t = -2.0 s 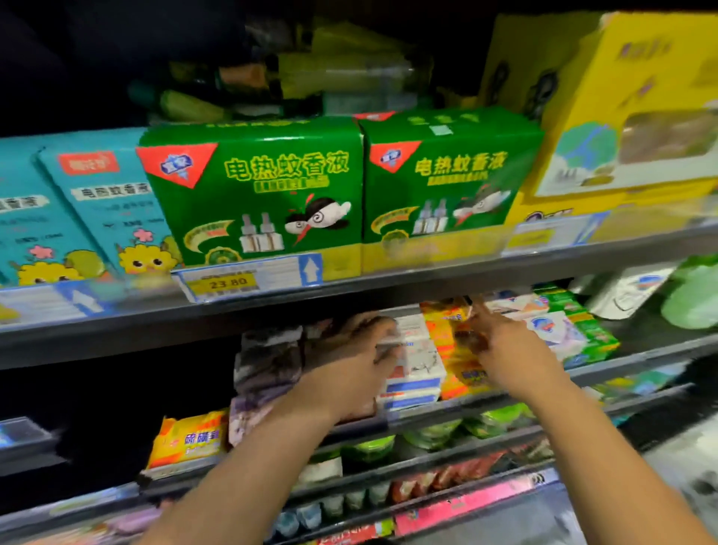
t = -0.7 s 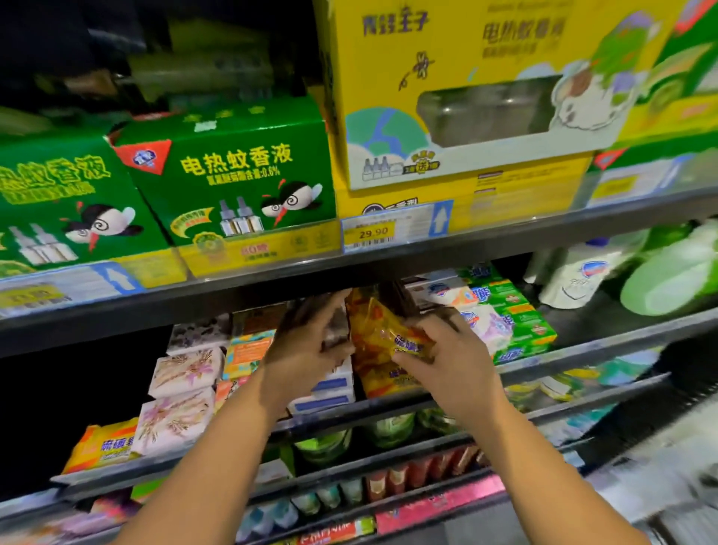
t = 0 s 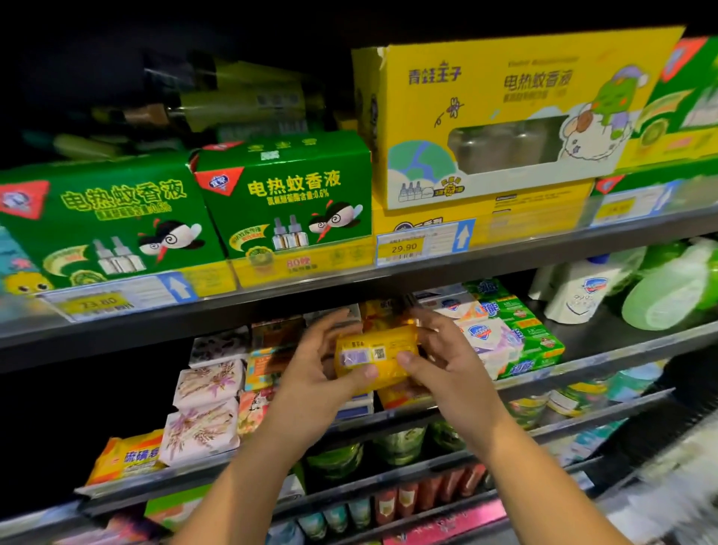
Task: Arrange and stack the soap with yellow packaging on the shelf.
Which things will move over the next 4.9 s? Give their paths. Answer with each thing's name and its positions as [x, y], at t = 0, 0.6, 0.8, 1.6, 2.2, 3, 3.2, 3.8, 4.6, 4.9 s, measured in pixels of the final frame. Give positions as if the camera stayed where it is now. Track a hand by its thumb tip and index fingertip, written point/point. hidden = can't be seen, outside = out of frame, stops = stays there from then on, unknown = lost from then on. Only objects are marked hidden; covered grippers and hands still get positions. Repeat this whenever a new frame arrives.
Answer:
yellow sulfur soap packet: [376, 353] [328, 363] [308, 369] [283, 381] [223, 483] [175, 500] [151, 476] [116, 421] [146, 420] [147, 419]
left hand: [376, 374]/[357, 317] [317, 361]/[323, 348] [299, 356]/[307, 348] [279, 385]/[281, 379] [228, 479]/[213, 455] [151, 482]/[155, 461] [127, 475]/[114, 463] [99, 409]/[96, 405] [151, 432]/[160, 404] [160, 408]/[167, 393]
right hand: [398, 353]/[409, 316] [350, 377]/[352, 348] [330, 365]/[340, 349] [304, 391]/[320, 387] [233, 511]/[254, 449] [234, 506]/[175, 506] [236, 457]/[201, 442] [201, 411]/[212, 372] [196, 410]/[208, 373] [225, 383]/[251, 376]

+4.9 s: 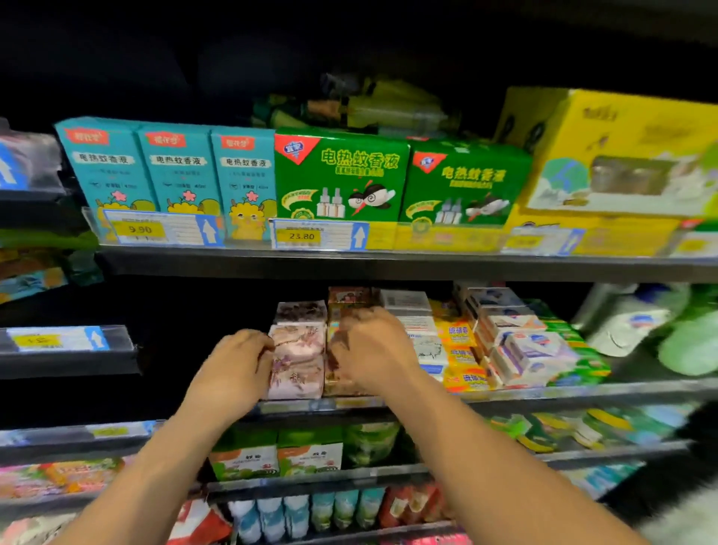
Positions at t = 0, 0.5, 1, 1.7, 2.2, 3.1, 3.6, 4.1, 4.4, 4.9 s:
yellow sulfur soap packet: hidden hidden hidden hidden [475, 308] [456, 361] [352, 372] [306, 390] [305, 367] [315, 354]
left hand: [268, 349]/[270, 339] [443, 336]/[429, 308] [454, 334]/[431, 318] [449, 336]/[425, 321] [452, 332]/[429, 322] [439, 375]/[441, 342] [350, 406]/[345, 341] [297, 408]/[307, 364] [294, 374]/[298, 353] [313, 411]/[311, 342]
right hand: [334, 336]/[346, 338] [481, 340]/[473, 320] [470, 323]/[452, 313] [468, 331]/[453, 316] [479, 317]/[473, 302] [482, 346]/[466, 342] [374, 363]/[368, 357] [326, 404]/[314, 368] [324, 364]/[318, 354] [346, 348]/[323, 322]

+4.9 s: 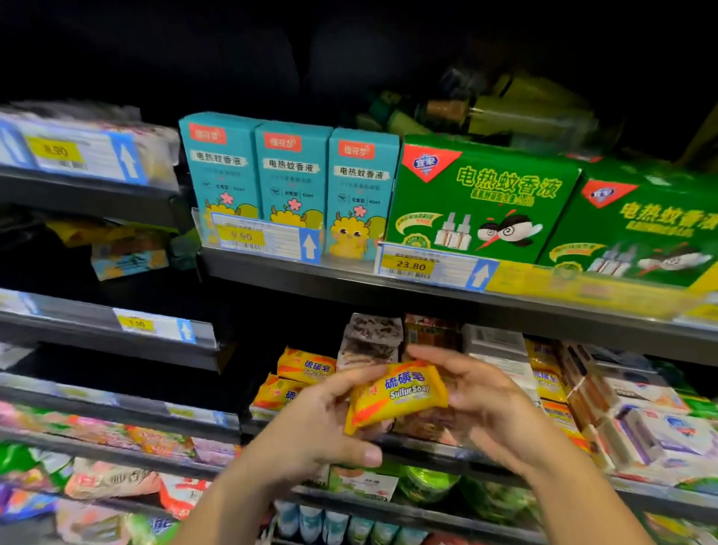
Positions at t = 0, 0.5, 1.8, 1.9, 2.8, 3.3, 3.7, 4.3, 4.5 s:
yellow sulfur soap packet: [396, 394] [381, 380] [358, 397] [360, 381] [356, 369] [345, 322] [307, 338] stops
left hand: [387, 463]/[392, 378] [382, 438]/[372, 369] [355, 423]/[339, 376] [344, 393]/[329, 362] [334, 374]/[340, 360] [309, 388]/[283, 346] [310, 392]/[283, 353] [308, 389]/[284, 351] [305, 377]/[294, 362]
right hand: [436, 398]/[407, 356] [400, 388]/[397, 356] [354, 399]/[362, 356] [376, 369]/[386, 344] [350, 380]/[344, 341] [343, 336]/[345, 308] [304, 339]/[308, 331] [313, 329]/[316, 328] [360, 325]/[362, 326]

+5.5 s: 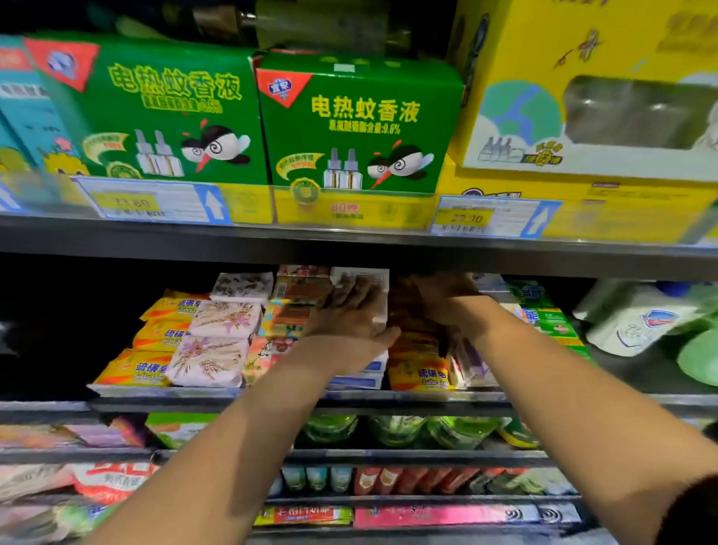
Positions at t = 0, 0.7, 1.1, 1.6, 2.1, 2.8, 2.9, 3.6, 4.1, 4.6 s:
yellow sulfur soap packet: hidden [407, 296] [411, 293] [438, 318] [416, 370] [263, 384] [243, 381] [163, 402] [92, 351] [93, 374]
left hand: [397, 323]/[380, 279] [396, 323]/[378, 278] [395, 324]/[375, 289] [401, 338]/[384, 270] [399, 375]/[397, 350] [244, 414]/[248, 359] [213, 398]/[225, 359] [131, 465]/[152, 380] [68, 367]/[89, 344] [48, 385]/[28, 333]
right hand: [413, 291]/[417, 286] [419, 308]/[413, 282] [409, 315]/[414, 284] [444, 349]/[441, 314] [446, 409]/[413, 350] [283, 422]/[279, 354] [252, 408]/[263, 354] [190, 430]/[190, 366] [114, 360]/[116, 324] [115, 402]/[123, 347]

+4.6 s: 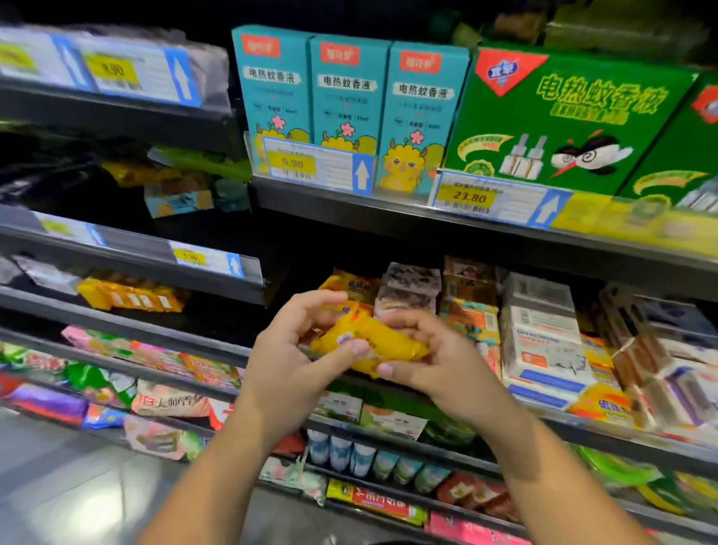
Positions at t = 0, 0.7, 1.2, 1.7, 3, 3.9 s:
yellow sulfur soap packet: [368, 340] [375, 329] [385, 280] [355, 258] [354, 270] [354, 270]
left hand: [364, 345]/[346, 297] [341, 322]/[352, 315] [360, 319]/[341, 290] [363, 327]/[353, 301] [357, 306]/[353, 297] [597, 337]/[577, 291]
right hand: [375, 369]/[378, 321] [373, 342]/[383, 314] [387, 302]/[387, 264] [356, 263]/[363, 253] [414, 307]/[419, 294] [644, 356]/[639, 329]

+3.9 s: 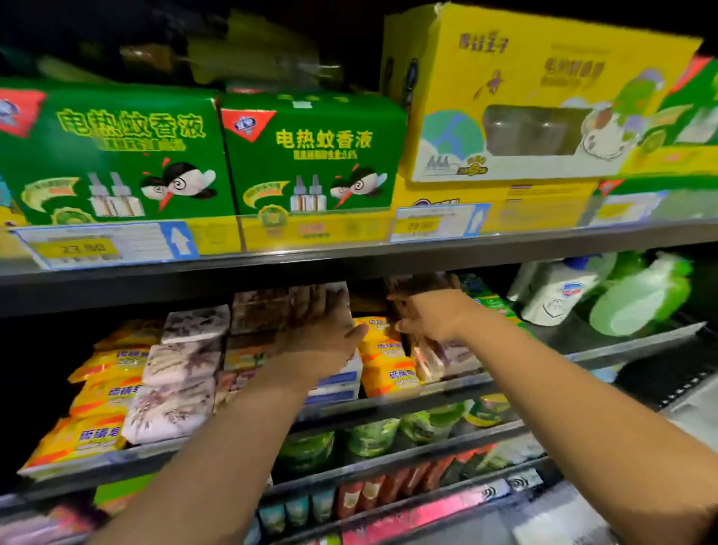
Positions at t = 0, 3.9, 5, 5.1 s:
yellow sulfur soap packet: hidden [444, 321] [498, 390] [496, 391]
left hand: [364, 322]/[344, 285] [355, 313]/[341, 322] [490, 418]/[489, 370] [496, 406]/[481, 372]
right hand: [399, 324]/[397, 301] [461, 343]/[438, 300] [521, 373]/[502, 367] [540, 414]/[500, 371]

